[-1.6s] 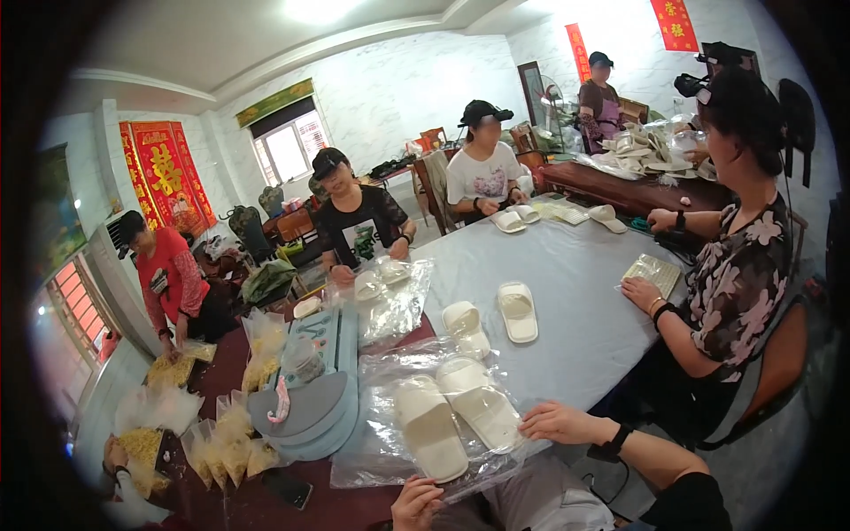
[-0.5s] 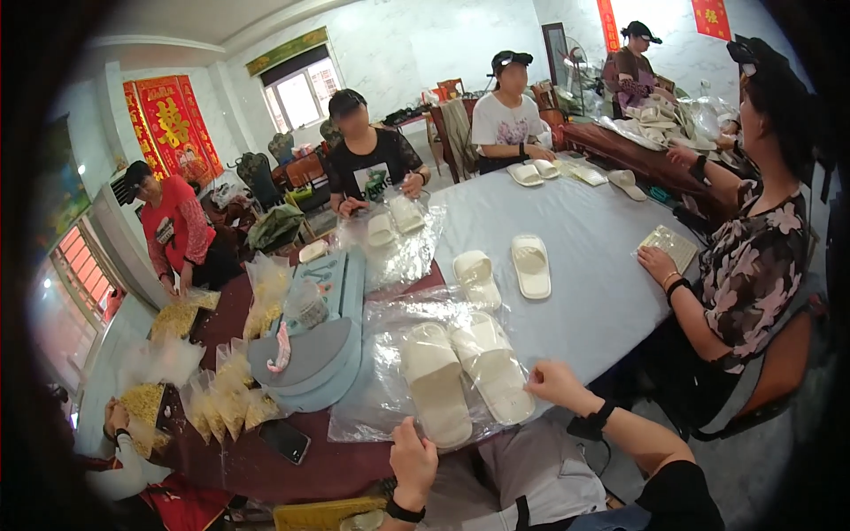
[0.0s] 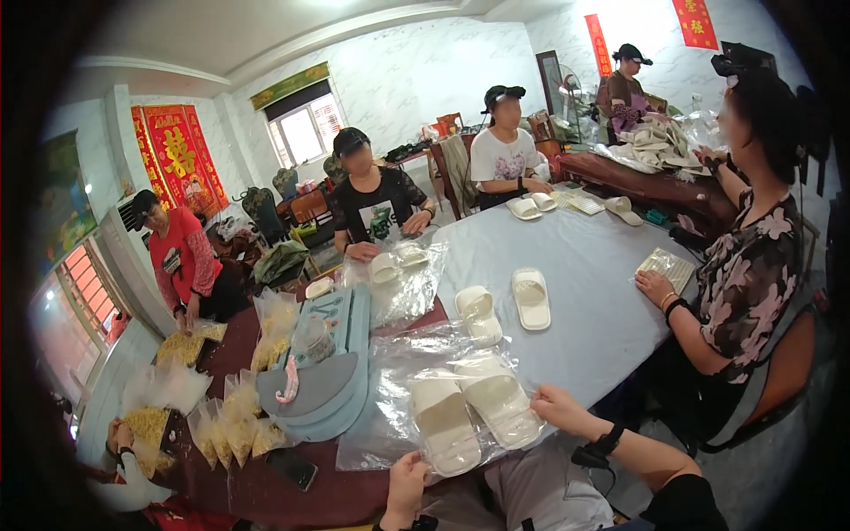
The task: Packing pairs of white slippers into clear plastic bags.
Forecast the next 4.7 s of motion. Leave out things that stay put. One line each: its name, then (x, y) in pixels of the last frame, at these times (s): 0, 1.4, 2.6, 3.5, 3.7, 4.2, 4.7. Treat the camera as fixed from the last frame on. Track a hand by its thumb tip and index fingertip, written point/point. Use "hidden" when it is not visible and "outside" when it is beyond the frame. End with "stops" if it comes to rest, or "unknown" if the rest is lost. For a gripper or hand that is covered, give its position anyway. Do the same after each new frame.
pair of white slippers in a clear plastic bag: (474, 414) (469, 416) (469, 418) (469, 425) (467, 429) (459, 426) (459, 425)
left hand: (426, 464)/(425, 451) (474, 465)/(480, 452) (441, 466)/(455, 449) (448, 475)/(458, 479) (446, 482)/(454, 484) (442, 479)/(456, 469) (446, 480)/(455, 469)
right hand: (531, 403)/(536, 405) (519, 431)/(522, 432) (513, 397)/(504, 380) (526, 394)/(516, 376) (525, 395)/(514, 377) (522, 398)/(511, 381) (522, 399)/(511, 385)

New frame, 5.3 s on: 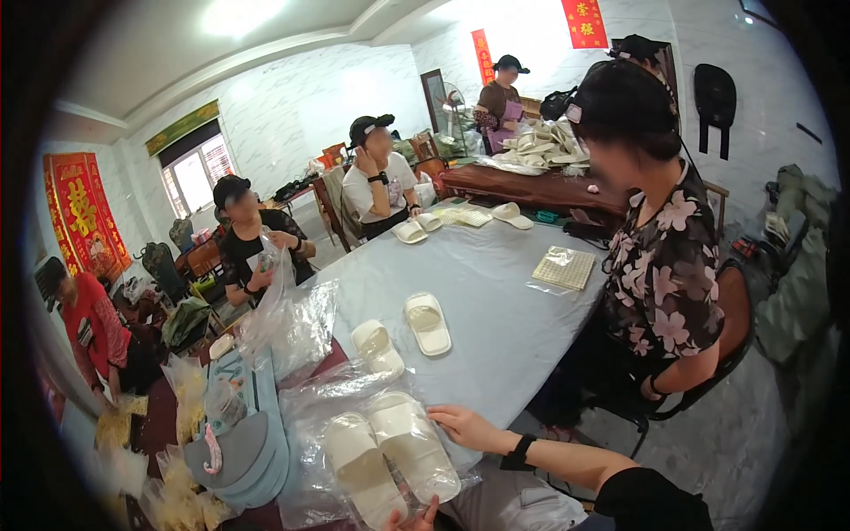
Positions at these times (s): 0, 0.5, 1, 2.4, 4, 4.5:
pair of white slippers in a clear plastic bag: (389, 459) (394, 462) (394, 461) (392, 454) (358, 472) (368, 469)
left hand: (396, 513)/(403, 498) (395, 513)/(404, 512) (395, 513)/(403, 512) (391, 509)/(397, 502) outside (390, 525)/(397, 511)
right hand: (442, 425)/(429, 416) (442, 425)/(428, 414) (444, 424)/(430, 414) (439, 423)/(426, 414) (420, 450)/(403, 421) (426, 437)/(416, 418)

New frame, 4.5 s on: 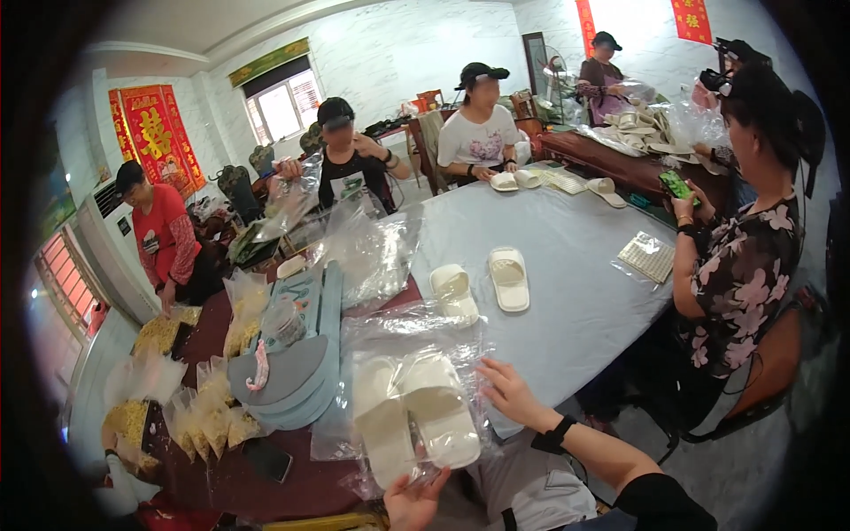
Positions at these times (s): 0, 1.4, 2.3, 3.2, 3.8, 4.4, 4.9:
pair of white slippers in a clear plastic bag: (413, 414) (414, 394) (423, 391) stops
left hand: (416, 476)/(428, 462) (402, 453)/(371, 440) (405, 451)/(416, 434) (418, 467)/(413, 440) stops
right hand: (480, 394)/(476, 372) (493, 453)/(473, 423) (490, 398)/(477, 389) (490, 403)/(476, 396) stops

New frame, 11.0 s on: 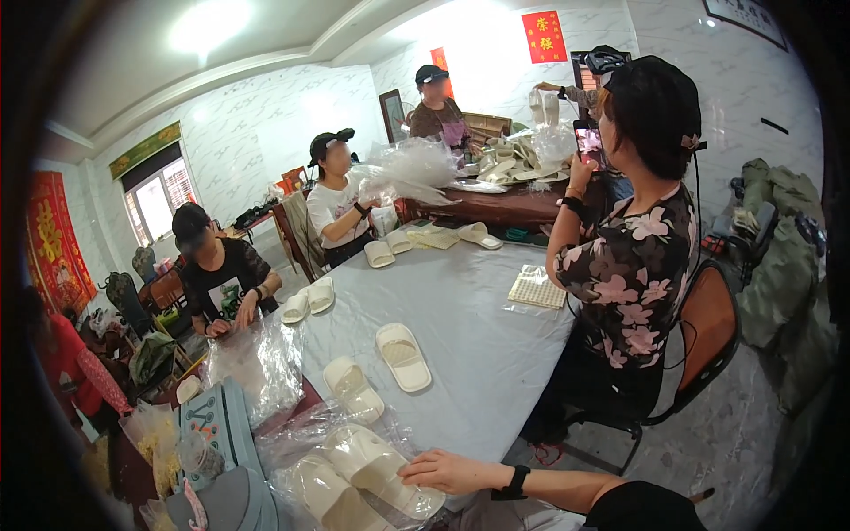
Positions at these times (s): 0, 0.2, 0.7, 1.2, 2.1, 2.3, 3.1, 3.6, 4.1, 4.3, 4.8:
pair of white slippers in a clear plastic bag: (359, 485) (359, 485) (359, 485) (364, 488) (375, 490) (365, 493) hidden hidden outside outside hidden
right hand: (423, 486)/(407, 482) (423, 487)/(407, 482) (424, 487)/(408, 483) (421, 472)/(408, 448) (428, 478)/(427, 475) (422, 478)/(416, 475) (395, 347)/(383, 323) (411, 376)/(396, 358) (405, 394)/(395, 371) (391, 372)/(388, 347) (372, 316)/(380, 309)

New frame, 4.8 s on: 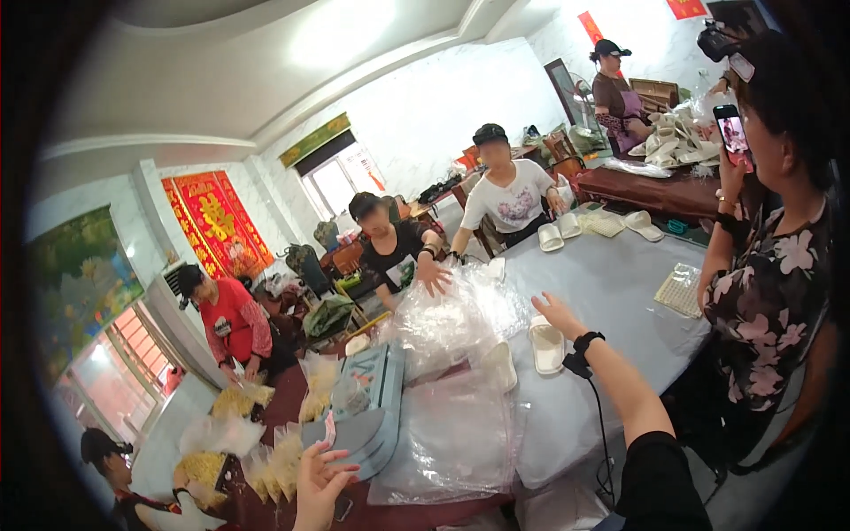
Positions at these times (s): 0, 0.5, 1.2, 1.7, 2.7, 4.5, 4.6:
bundle of clear plastic bags: (454, 319) (454, 319) (454, 319) (452, 328) (452, 323) (437, 329) (437, 326)
left hand: (347, 472)/(329, 443) (404, 441)/(395, 420) (421, 478)/(415, 458) (417, 488)/(414, 470) (419, 498)/(424, 489) (417, 512)/(422, 506) (416, 513)/(421, 508)
right hand: (532, 299)/(543, 292) (475, 342)/(460, 322) (503, 316)/(532, 280) (486, 334)/(479, 309) (475, 296)/(465, 283) (481, 330)/(508, 301) (470, 332)/(499, 311)

